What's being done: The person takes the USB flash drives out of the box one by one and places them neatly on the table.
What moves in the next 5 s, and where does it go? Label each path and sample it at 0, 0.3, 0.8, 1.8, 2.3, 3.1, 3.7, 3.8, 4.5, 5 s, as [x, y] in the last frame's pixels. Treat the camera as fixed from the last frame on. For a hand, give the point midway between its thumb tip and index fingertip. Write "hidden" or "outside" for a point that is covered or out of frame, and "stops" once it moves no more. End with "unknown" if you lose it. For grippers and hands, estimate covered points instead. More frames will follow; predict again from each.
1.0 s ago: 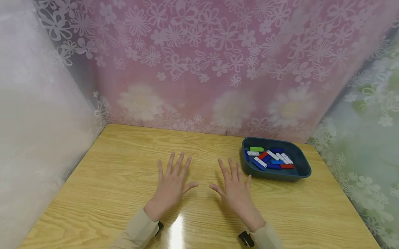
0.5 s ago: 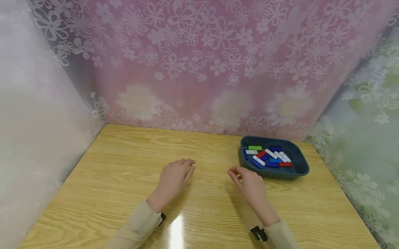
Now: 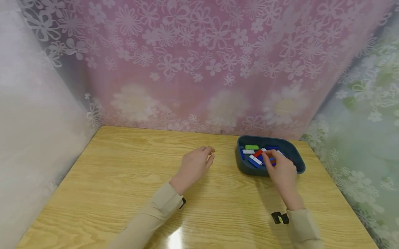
dark teal plastic box: [270, 156] [270, 156] [270, 156] [269, 157] [267, 157] [260, 157] [255, 156] [254, 156] [247, 156] [242, 155]
left hand: [218, 155] [229, 147] [241, 150] [247, 155] [244, 155] [237, 154] [233, 153] [231, 153] [223, 152] [218, 152]
right hand: [267, 154] [287, 149] [301, 151] [306, 157] [303, 158] [296, 157] [292, 157] [291, 157] [282, 156] [277, 155]

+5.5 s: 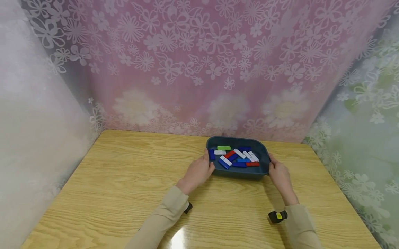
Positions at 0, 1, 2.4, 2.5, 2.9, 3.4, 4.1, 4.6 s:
dark teal plastic box: [238, 158] [227, 157] [210, 156] [209, 156] [205, 156] stops
left hand: [214, 155] [203, 155] [185, 155] [183, 155] [180, 155] stops
right hand: [274, 158] [263, 156] [245, 155] [244, 155] [241, 154] [238, 155] stops

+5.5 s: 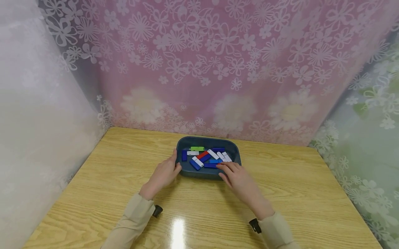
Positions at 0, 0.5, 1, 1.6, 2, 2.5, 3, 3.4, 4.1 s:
blue USB flash drive: [195, 165] [195, 165] [195, 165] [195, 165] [195, 165] [195, 165] [195, 165] [198, 155] [172, 169]
left hand: [183, 156] [182, 156] [182, 156] [186, 144] [197, 148] [202, 166] [201, 166] [204, 156] [181, 165]

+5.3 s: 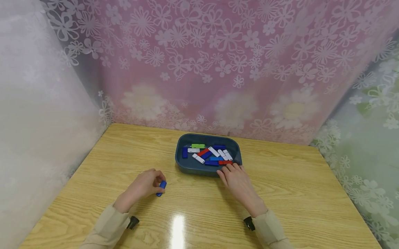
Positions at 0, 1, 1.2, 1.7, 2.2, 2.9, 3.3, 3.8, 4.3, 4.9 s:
white USB flash drive: [198, 158] [198, 158] [198, 158] [198, 158] [198, 158] [201, 160] [200, 160] [200, 155] [198, 150] [178, 150]
left hand: [169, 186] [169, 171] [173, 166] [196, 150] [206, 150] [205, 159] [204, 160] [208, 155] [207, 151] [187, 147]

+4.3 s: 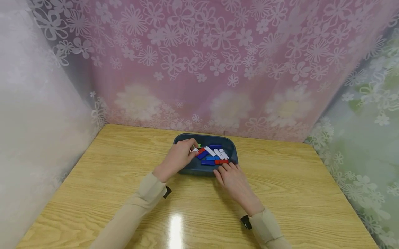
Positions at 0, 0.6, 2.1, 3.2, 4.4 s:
white USB flash drive: [194, 150] [174, 151] [166, 184] [163, 194] [163, 194]
left hand: [203, 151] [183, 147] [174, 179] [170, 175] [194, 145]

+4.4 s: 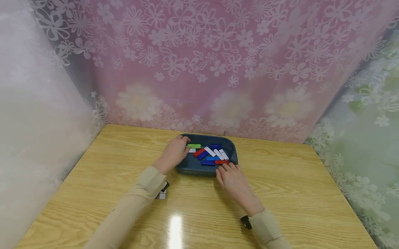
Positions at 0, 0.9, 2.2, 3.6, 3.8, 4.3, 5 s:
dark blue USB flash drive: hidden hidden [188, 152] [174, 179] [173, 184] [174, 187] [170, 192]
left hand: [194, 145] [191, 153] [197, 152] [182, 175] [181, 180] [181, 184] [178, 189]

